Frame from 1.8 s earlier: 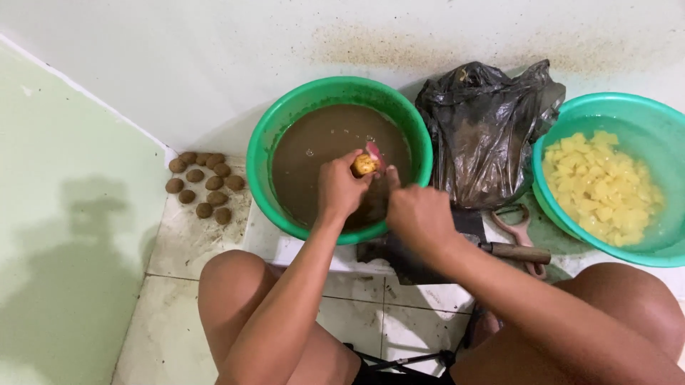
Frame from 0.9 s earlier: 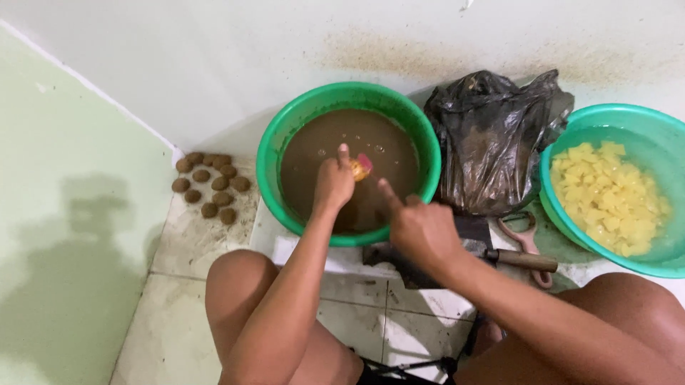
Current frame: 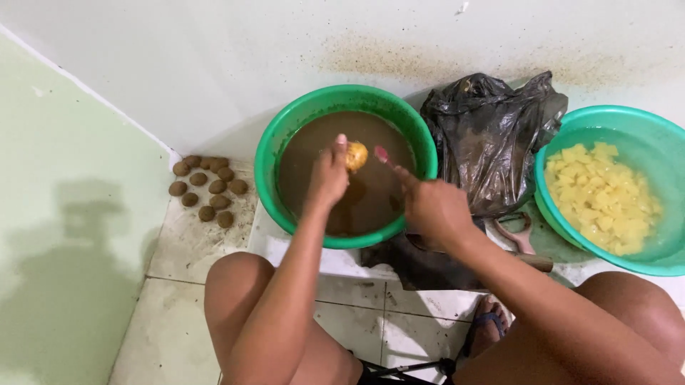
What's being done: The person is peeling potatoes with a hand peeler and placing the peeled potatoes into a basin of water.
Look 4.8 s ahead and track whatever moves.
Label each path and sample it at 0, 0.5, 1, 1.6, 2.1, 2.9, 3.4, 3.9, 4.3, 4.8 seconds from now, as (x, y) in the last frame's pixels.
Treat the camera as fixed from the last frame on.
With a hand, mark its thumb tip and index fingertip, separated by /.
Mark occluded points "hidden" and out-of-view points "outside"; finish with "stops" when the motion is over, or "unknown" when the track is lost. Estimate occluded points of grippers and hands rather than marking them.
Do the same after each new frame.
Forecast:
small yellow potato: (355, 156) (366, 156) (348, 137) (339, 151) (328, 147) (338, 154) (332, 142) (349, 151) (354, 152) (455, 214)
red toothbrush: (395, 169) (388, 160) (408, 154) (404, 164) (383, 240) (349, 248) (329, 253) stops
black plastic bag of peels: (488, 142) (488, 142) (488, 142) (488, 142) (488, 142) (488, 142) (488, 142) (479, 145) (477, 148) (468, 168)
left hand: (342, 137)/(348, 153) (371, 167)/(364, 141) (363, 148)/(342, 122) (349, 161)/(337, 145) (340, 156)/(326, 141) (333, 144)/(338, 133) (339, 142)/(326, 133) (355, 155)/(346, 142) (360, 155)/(351, 141) (462, 217)/(460, 195)
right hand: (406, 190)/(397, 176) (408, 193)/(396, 173) (426, 177)/(414, 160) (423, 183)/(415, 169) (419, 254)/(411, 249) (340, 252)/(333, 244) (356, 291)/(358, 289) (478, 126)/(487, 100) (480, 203)/(485, 203) (438, 270)/(443, 270)

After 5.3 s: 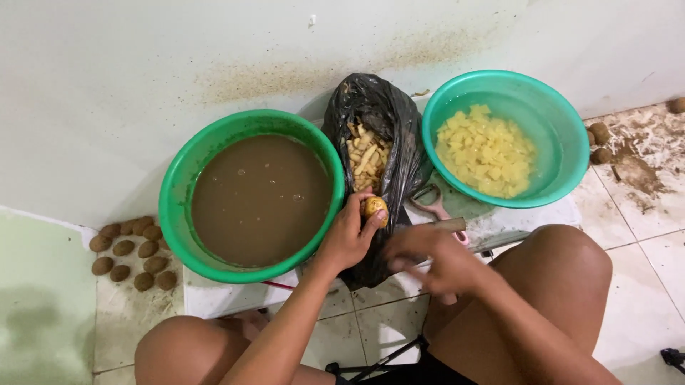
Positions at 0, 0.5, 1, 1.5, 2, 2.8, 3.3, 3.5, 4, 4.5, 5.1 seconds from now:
small yellow potato: (375, 211) (372, 209) (374, 203) (430, 196) (435, 210) (464, 244) (353, 173) (353, 159) (355, 160) (351, 184) (356, 159)
pink Y-shaped peeler: (438, 210) (438, 210) (460, 222) (481, 224) (524, 232) (409, 140) (405, 119) (392, 134) (381, 151) (393, 169) (374, 145)
left hand: (383, 211)/(373, 198) (378, 207)/(372, 195) (382, 201)/(371, 192) (441, 193)/(426, 185) (438, 206)/(433, 200) (473, 257)/(466, 228) (345, 166)/(358, 156) (344, 153)/(355, 140) (350, 160)/(360, 138) (354, 189)/(345, 169) (344, 150)/(358, 143)
right hand: (394, 266)/(383, 261) (459, 242)/(472, 228) (460, 241)/(476, 233) (488, 231)/(497, 223) (526, 236)/(539, 245) (421, 157)/(410, 159) (403, 150)/(401, 132) (392, 165)/(393, 147) (383, 174)/(374, 149) (385, 184)/(375, 157) (381, 173)/(373, 147)

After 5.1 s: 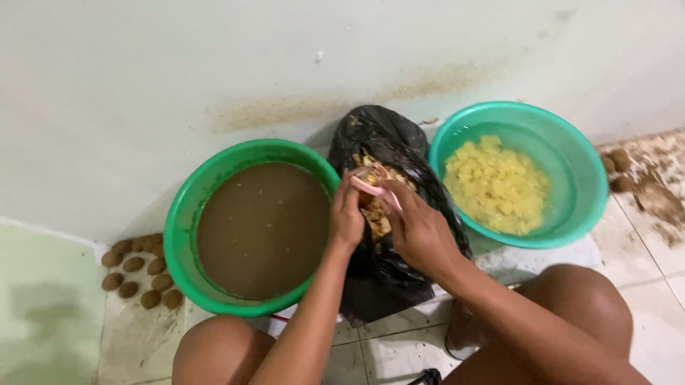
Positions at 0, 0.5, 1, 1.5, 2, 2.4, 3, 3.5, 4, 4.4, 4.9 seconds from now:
small yellow potato: (366, 187) (370, 191) (367, 190) (372, 188) (375, 185) (372, 185) (372, 181) (370, 182) (355, 167) (365, 173) (374, 181)
pink Y-shaped peeler: (379, 188) (382, 189) (388, 189) (383, 191) (386, 190) (383, 191) (387, 189) (385, 186) (408, 188) (435, 176) (392, 171)
left hand: (354, 179)/(369, 171) (357, 183)/(378, 178) (356, 180)/(374, 170) (350, 183)/(365, 177) (354, 176)/(372, 185) (353, 171)/(373, 185) (351, 168)/(368, 171) (352, 173)/(360, 163) (337, 155)/(359, 159) (347, 159)/(369, 153) (363, 164)/(372, 160)
right hand: (390, 205)/(383, 179) (393, 208)/(386, 186) (400, 206)/(391, 180) (394, 208)/(387, 187) (394, 206)/(388, 185) (393, 210)/(384, 187) (398, 207)/(390, 183) (397, 205)/(389, 181) (417, 209)/(412, 189) (447, 195)/(432, 163) (402, 190)/(392, 167)

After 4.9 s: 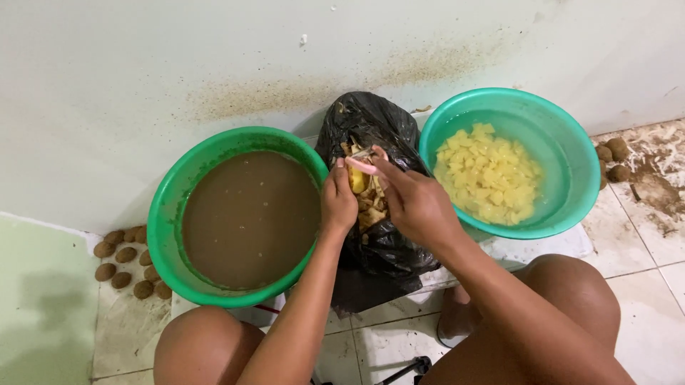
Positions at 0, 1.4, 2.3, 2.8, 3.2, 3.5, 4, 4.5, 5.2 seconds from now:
small yellow potato: (355, 178) (319, 165) (355, 181) (324, 166) (345, 167) (346, 168) (348, 175) (348, 176) (343, 166)
pink Y-shaped peeler: (371, 167) (366, 195) (372, 170) (361, 196) (402, 172) (388, 164) (362, 175) (363, 180) (368, 182)
left hand: (342, 161)/(354, 156) (296, 157)/(320, 161) (334, 163)/(353, 164) (301, 156)/(333, 157) (331, 149)/(346, 148) (326, 156)/(346, 154) (332, 159)/(351, 160) (330, 164)/(342, 158) (321, 150)/(348, 167)
right hand: (382, 186)/(372, 163) (379, 220)/(369, 194) (385, 194)/(374, 169) (374, 213)/(362, 189) (419, 193)/(401, 169) (402, 185)/(386, 154) (377, 193)/(367, 167) (377, 202)/(368, 170) (384, 201)/(375, 167)

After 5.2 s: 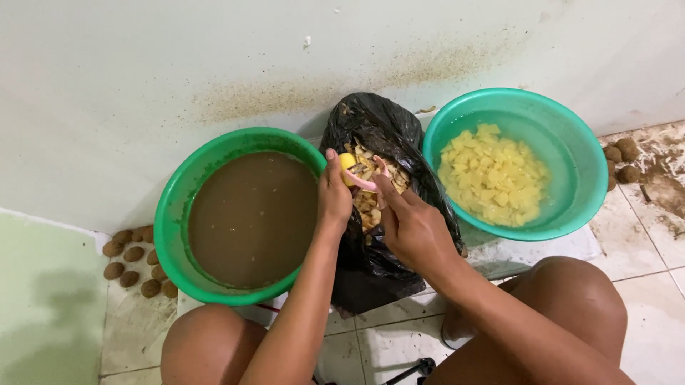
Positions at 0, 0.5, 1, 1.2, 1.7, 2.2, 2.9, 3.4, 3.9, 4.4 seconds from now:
small yellow potato: (347, 167) (348, 170) (340, 167) (349, 169) (354, 172) (341, 170) (357, 173) (354, 179) (349, 173) (338, 164)
pink Y-shaped peeler: (371, 183) (367, 182) (402, 176) (391, 173) (371, 179) (392, 185) (391, 166) (365, 175) (363, 179) (363, 187)
left hand: (325, 151)/(351, 168) (329, 156)/(358, 172) (322, 147)/(347, 157) (337, 150)/(345, 154) (338, 154)/(357, 161) (328, 150)/(346, 154) (344, 161)/(363, 147) (344, 178)/(344, 164) (337, 172)/(345, 159) (316, 155)/(340, 157)
right hand: (387, 202)/(378, 168) (380, 206)/(369, 172) (413, 204)/(396, 181) (406, 196)/(391, 167) (387, 199)/(374, 169) (407, 211)/(387, 187) (406, 187)/(393, 155) (380, 193)/(372, 164) (377, 202)/(369, 170) (381, 210)/(370, 177)

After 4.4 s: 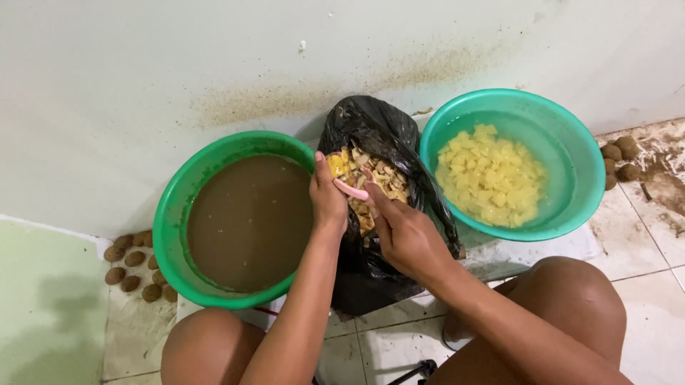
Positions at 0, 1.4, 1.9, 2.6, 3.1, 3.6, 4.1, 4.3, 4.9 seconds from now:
small yellow potato: (336, 167) (355, 175) (341, 171) (341, 168) (348, 171) (331, 163) (350, 172) (354, 176) (353, 177)
pink Y-shaped peeler: (361, 190) (377, 164) (360, 182) (390, 173) (363, 182) (385, 189) (380, 170) (373, 170) (363, 184)
left hand: (314, 159)/(338, 160) (343, 161)/(359, 151) (322, 160)/(348, 165) (318, 151)/(349, 153) (335, 157)/(354, 161) (308, 148)/(328, 143) (330, 154)/(352, 153) (337, 161)/(343, 154) (328, 164)/(352, 167)
right hand: (378, 213)/(368, 180) (390, 177)/(377, 153) (376, 205)/(367, 172) (408, 190)/(393, 162) (378, 200)/(366, 170) (400, 211)/(380, 190) (400, 190)/(383, 160) (394, 190)/(378, 157) (380, 205)/(371, 172)

